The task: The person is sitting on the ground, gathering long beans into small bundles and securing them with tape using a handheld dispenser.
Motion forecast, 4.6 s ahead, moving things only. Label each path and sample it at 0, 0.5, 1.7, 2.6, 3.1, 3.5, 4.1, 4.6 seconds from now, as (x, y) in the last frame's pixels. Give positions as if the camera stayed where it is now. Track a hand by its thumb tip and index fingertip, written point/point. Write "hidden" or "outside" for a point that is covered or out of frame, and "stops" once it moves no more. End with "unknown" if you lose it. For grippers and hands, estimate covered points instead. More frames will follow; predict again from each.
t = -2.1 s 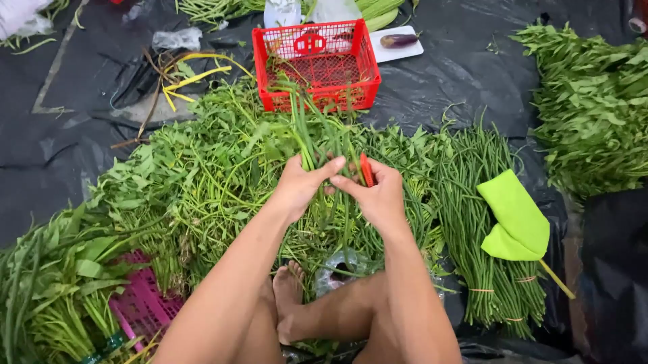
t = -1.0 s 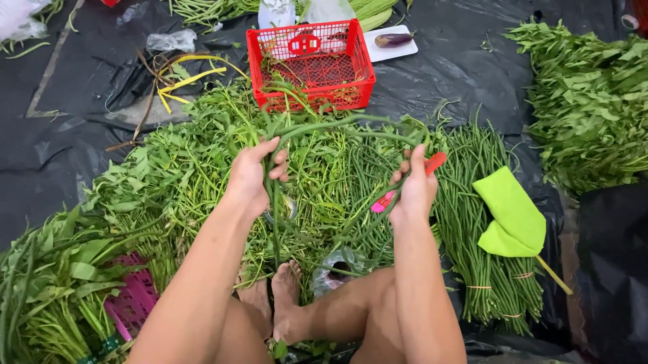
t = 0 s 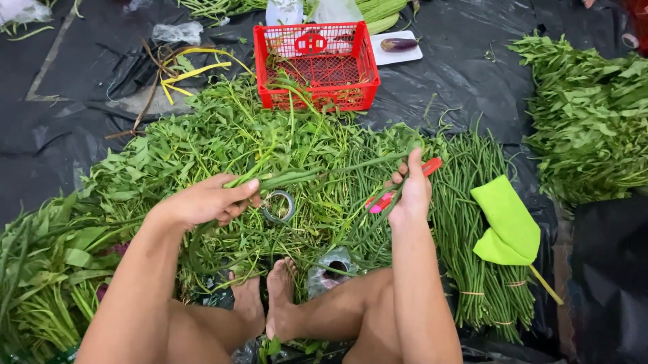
bunch of long beans and green stems: (329, 170) (315, 167) (346, 162) (331, 148) (332, 149) (340, 154) stops
red and pink utility knife: (407, 184) (399, 180) (377, 184) (371, 183) (365, 177) (360, 185) (369, 183) (367, 183)
left hand: (259, 184)/(252, 210) (232, 182)/(224, 204) (373, 191)/(349, 168) (342, 166)/(329, 161) (341, 158)/(332, 156) (336, 150)/(331, 158) (340, 145)/(333, 164) (345, 166)/(349, 182)
right hand: (421, 148)/(409, 162) (404, 143)/(399, 158) (364, 157)/(370, 157) (345, 176)/(350, 162) (341, 176)/(341, 178) (338, 176)/(344, 191) stops

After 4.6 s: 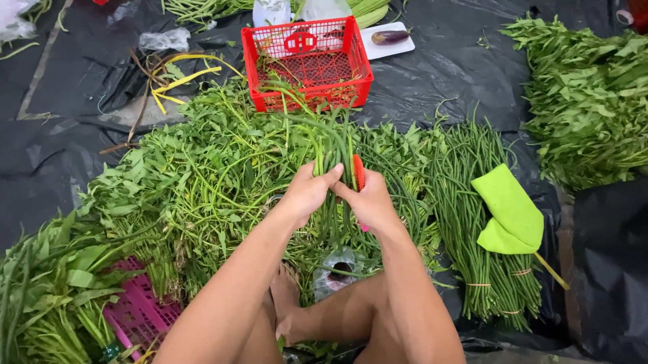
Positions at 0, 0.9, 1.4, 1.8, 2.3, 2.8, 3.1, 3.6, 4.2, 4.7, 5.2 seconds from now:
bunch of long beans and green stems: (335, 154) (329, 144) (339, 141) (337, 147) (336, 150) (334, 152) (336, 154) (362, 164) (361, 165) stops
red and pink utility knife: (359, 182) (361, 177) (376, 169) (364, 170) (356, 173) (354, 173) (359, 182) (388, 179) (386, 180) (382, 181) (377, 178)
left hand: (336, 166)/(341, 182) (305, 135)/(313, 157) (317, 145)/(327, 140) (330, 152)/(325, 151) (351, 149)/(330, 154) (329, 155)/(336, 162) (337, 155)/(332, 156) (354, 185)/(346, 185) (341, 179)/(334, 176) (351, 178)/(337, 180) (348, 192)/(335, 189)
right hand: (331, 181)/(339, 191) (336, 178)/(352, 193) (349, 159)/(357, 181) (340, 166)/(342, 178) (336, 175)/(340, 186) (333, 180)/(338, 184) (335, 175)/(344, 187) (377, 155)/(371, 157) (370, 150)/(366, 153) (370, 154)/(365, 155) (356, 158)/(360, 162)

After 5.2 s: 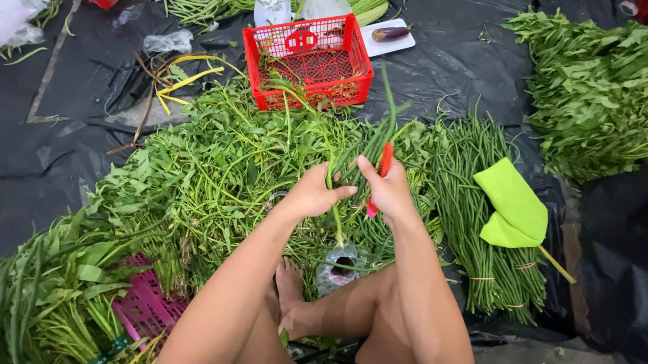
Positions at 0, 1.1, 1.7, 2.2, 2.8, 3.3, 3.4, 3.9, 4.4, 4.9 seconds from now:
bunch of long beans and green stems: (359, 162) (358, 155) (358, 159) (354, 150) (363, 151) (341, 148) (340, 148) (360, 165) (371, 176) (368, 177)
red and pink utility knife: (381, 176) (377, 174) (380, 174) (377, 176) (382, 175) (362, 181) (361, 183) (382, 177) (411, 173) (426, 175)
left hand: (351, 190)/(339, 187) (359, 192)/(350, 187) (346, 157)/(338, 155) (345, 168)/(348, 155) (345, 171)/(354, 175) (328, 143)/(338, 161) (328, 145)/(337, 161) (352, 171)/(352, 158) (367, 183)/(364, 189) (355, 191)/(356, 194)
right hand: (359, 156)/(363, 161) (356, 161)/(359, 162) (360, 154)/(363, 149) (364, 152)/(360, 160) (355, 153)/(356, 159) (330, 172)/(339, 183) (329, 172)/(344, 190) (372, 149)/(362, 143) (422, 142)/(409, 135) (440, 144)/(435, 140)

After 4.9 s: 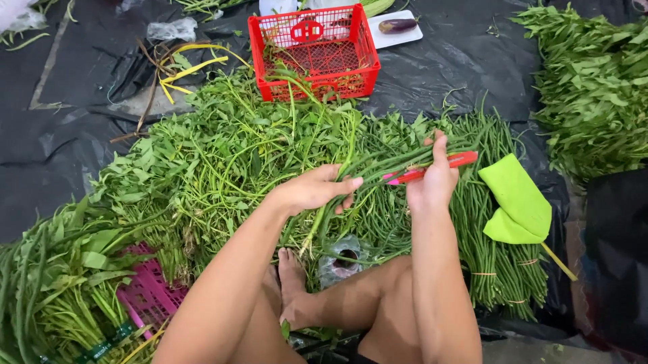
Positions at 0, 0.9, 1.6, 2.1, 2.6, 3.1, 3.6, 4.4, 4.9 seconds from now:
bunch of long beans and green stems: (373, 170) (319, 163) (316, 176) (366, 131) (352, 135) (354, 136) (373, 152) (316, 182) (339, 155)
red and pink utility knife: (431, 169) (394, 160) (352, 174) (388, 176) (372, 182) (369, 185) (387, 181) (351, 179) (373, 178)
left hand: (359, 184)/(360, 188) (320, 162)/(321, 171) (316, 152)/(312, 154) (294, 135)/(298, 135) (342, 147)/(345, 144) (336, 140)/(348, 144) (350, 197)/(346, 186) (320, 179)/(325, 200) (271, 140)/(287, 127)
right hand: (447, 138)/(441, 134) (356, 168)/(368, 148) (337, 181)/(340, 182) (380, 140)/(373, 153) (364, 145)/(357, 154) (360, 148)/(351, 156) (386, 138)/(377, 150) (326, 197)/(318, 172) (338, 162)/(352, 175)

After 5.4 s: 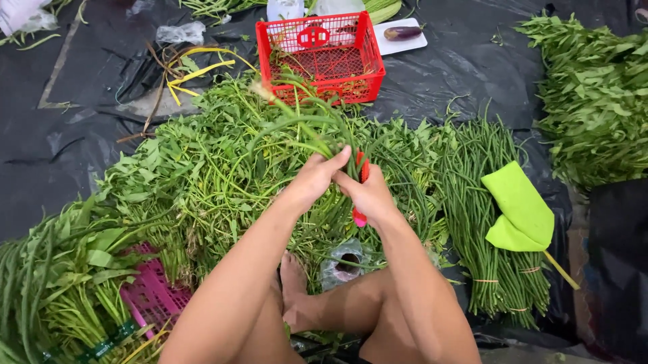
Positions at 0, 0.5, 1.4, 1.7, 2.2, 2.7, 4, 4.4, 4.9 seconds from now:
bunch of long beans and green stems: (334, 147) (332, 151) (323, 144) (323, 142) (337, 150) (352, 159) (357, 165) (353, 166) (328, 164)
red and pink utility knife: (361, 188) (356, 191) (368, 177) (377, 183) (379, 180) (384, 178) (389, 175) (379, 176) (395, 167)
left hand: (347, 148)/(352, 153) (326, 129)/(345, 147) (351, 144)/(343, 144) (348, 145)/(342, 148) (353, 158)/(351, 165) (352, 187)/(352, 178) (359, 192)/(354, 189) (354, 188)/(346, 188) (340, 143)/(348, 167)
right hand: (327, 172)/(340, 186) (334, 169)/(336, 171) (333, 185)/(343, 175) (356, 165)/(354, 159) (354, 163)/(358, 155) (364, 156)/(368, 151) (364, 157)/(368, 152) (354, 164)/(354, 160) (369, 153)/(373, 159)

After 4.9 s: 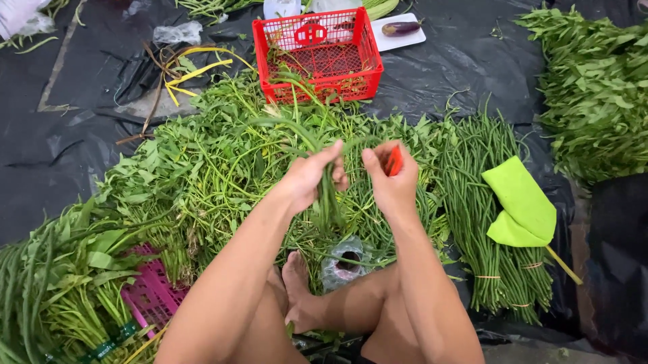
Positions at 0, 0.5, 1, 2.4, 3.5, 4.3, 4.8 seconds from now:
bunch of long beans and green stems: (326, 162) (318, 165) (318, 165) (318, 150) (338, 147) (341, 141) (340, 147)
red and pink utility knife: (394, 164) (367, 176) (359, 176) (345, 177) (367, 166) stops
left hand: (338, 140)/(347, 164) (321, 129)/(316, 159) (320, 128)/(315, 157) (336, 133)/(339, 155) (304, 113)/(345, 133) (332, 136)/(352, 145) (270, 128)/(338, 131)
right hand: (367, 150)/(372, 156) (335, 182)/(337, 170) (339, 179)/(335, 177) (320, 182)/(337, 180) (345, 171)/(346, 172) (342, 167)/(344, 170) (337, 163)/(340, 174)

